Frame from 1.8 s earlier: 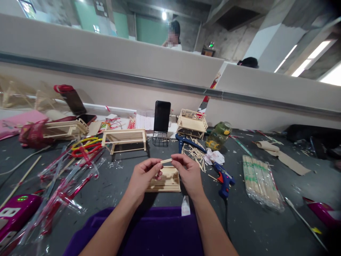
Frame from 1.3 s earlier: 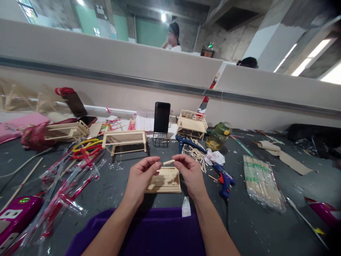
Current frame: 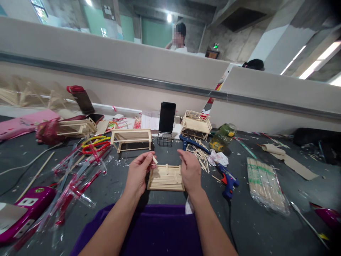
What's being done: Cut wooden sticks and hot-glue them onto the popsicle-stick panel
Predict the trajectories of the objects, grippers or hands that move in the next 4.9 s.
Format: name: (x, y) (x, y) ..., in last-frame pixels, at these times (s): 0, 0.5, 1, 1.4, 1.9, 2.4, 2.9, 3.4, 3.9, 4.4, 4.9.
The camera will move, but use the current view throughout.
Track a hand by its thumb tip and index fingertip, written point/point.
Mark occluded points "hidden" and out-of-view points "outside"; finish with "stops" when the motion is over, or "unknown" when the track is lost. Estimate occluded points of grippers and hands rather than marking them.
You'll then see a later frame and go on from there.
short wooden stick piece: (155, 160) (150, 158) (150, 158) (148, 157) (149, 157) (149, 157) (150, 158) (150, 159) (150, 159) (153, 157) (154, 156)
left hand: (154, 154)/(155, 153) (149, 152)/(148, 152) (150, 152)/(149, 152) (148, 151)/(148, 150) (148, 151)/(149, 151) (148, 151)/(149, 151) (149, 152)/(149, 151) (149, 152)/(150, 151) (149, 152)/(150, 151) (151, 154)/(152, 151) (152, 154)/(153, 151)
right hand: (184, 158)/(177, 151) (191, 165)/(188, 166) (191, 172)/(189, 174) (236, 138)/(236, 132) (212, 135)/(208, 132) (218, 120)/(215, 117) (183, 175)/(183, 179) (178, 173)/(179, 177) (178, 163)/(181, 168) (236, 192)/(240, 195) (228, 185)/(230, 195)

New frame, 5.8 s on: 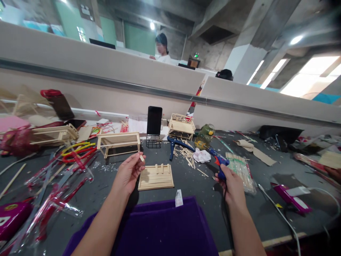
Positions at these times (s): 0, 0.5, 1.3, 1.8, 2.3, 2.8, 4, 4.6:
blue hot glue gun with orange trigger: (221, 162) (214, 141) (193, 150) (192, 151) (192, 150) (191, 151) stops
short wooden stick piece: (142, 159) (138, 160) (137, 158) (139, 155) (143, 166) (145, 167) stops
left hand: (140, 156)/(142, 153) (138, 157)/(138, 154) (139, 158)/(138, 155) (139, 156)/(137, 154) (141, 163)/(141, 163) (143, 167)/(148, 165) stops
right hand: (220, 165)/(220, 168) (205, 148)/(202, 144) (186, 154)/(182, 155) (186, 155)/(182, 155) (185, 155)/(182, 155) (184, 155)/(181, 154) (183, 155)/(178, 156) (182, 155)/(178, 156)

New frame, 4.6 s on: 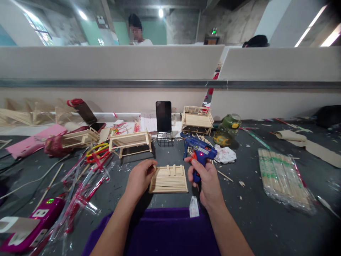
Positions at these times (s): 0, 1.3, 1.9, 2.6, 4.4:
blue hot glue gun with orange trigger: (201, 154) (201, 153) (201, 153) (201, 152) (232, 164)
left hand: (153, 170)/(158, 166) (150, 163)/(152, 161) (151, 165)/(154, 163) (153, 167)/(157, 165) (152, 169)/(157, 167)
right hand: (193, 159)/(189, 158) (192, 159)/(190, 158) (193, 159)/(191, 158) (193, 159)/(189, 157) (230, 166)/(235, 166)

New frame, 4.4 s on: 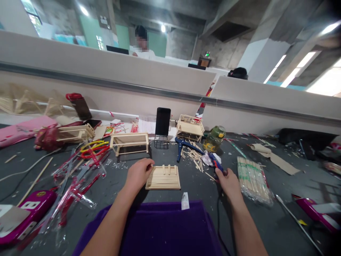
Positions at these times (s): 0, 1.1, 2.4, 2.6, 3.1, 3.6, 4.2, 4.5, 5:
short wooden stick piece: (164, 169) (164, 169) (164, 176) (160, 184) stops
short wooden stick piece: (169, 169) (169, 168) (168, 175) (168, 177) (168, 183) stops
right hand: (216, 168)/(219, 169) (170, 171)/(169, 167) (167, 174)/(170, 177) (169, 173)/(170, 177) (179, 169)/(181, 172) (178, 163)/(178, 165) (177, 166)/(176, 167) (176, 166)/(175, 168) (178, 167)/(174, 165)

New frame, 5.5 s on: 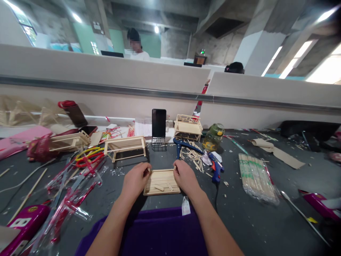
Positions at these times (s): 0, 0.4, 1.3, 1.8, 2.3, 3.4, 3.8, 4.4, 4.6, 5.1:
short wooden stick piece: (159, 188) (159, 188) (159, 188) (157, 186) (154, 183) (151, 188) (151, 190) (153, 192) (153, 192) (151, 190)
short wooden stick piece: (166, 187) (166, 187) (166, 187) (171, 182) (177, 178) (178, 185) stops
left hand: (147, 172)/(152, 171) (148, 172)/(152, 170) (147, 172)/(150, 164) unknown
right hand: (177, 170)/(174, 168) (177, 171)/(173, 167) (188, 159)/(186, 158) (169, 183)/(168, 181) (179, 179)/(176, 180) (182, 187)/(179, 187) (182, 188)/(179, 190) stops

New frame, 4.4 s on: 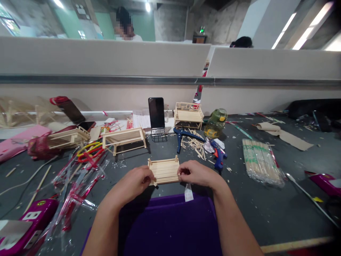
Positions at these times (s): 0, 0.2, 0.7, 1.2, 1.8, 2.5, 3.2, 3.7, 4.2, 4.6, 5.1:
short wooden stick piece: (179, 176) (179, 175) (179, 175) (179, 176) (179, 176) (179, 175) (179, 175) (179, 176) (177, 174) (176, 177) (172, 178)
left hand: (147, 181)/(155, 184) (148, 183)/(155, 183) (152, 181)/(152, 185) (146, 182)/(152, 181) (144, 181)/(151, 181) (145, 184)/(151, 182) (150, 181)/(150, 184) (155, 184)/(153, 180) (154, 183)/(161, 184) (154, 181)/(158, 183) (148, 180)/(155, 181)
right hand: (183, 178)/(180, 180) (183, 179)/(180, 179) (184, 178)/(180, 179) (183, 178)/(180, 180) (184, 178)/(181, 180) (184, 178)/(181, 180) (184, 178)/(181, 180) (184, 180)/(181, 180) (179, 181)/(174, 176) (178, 180)/(175, 180) (175, 181)/(169, 182)

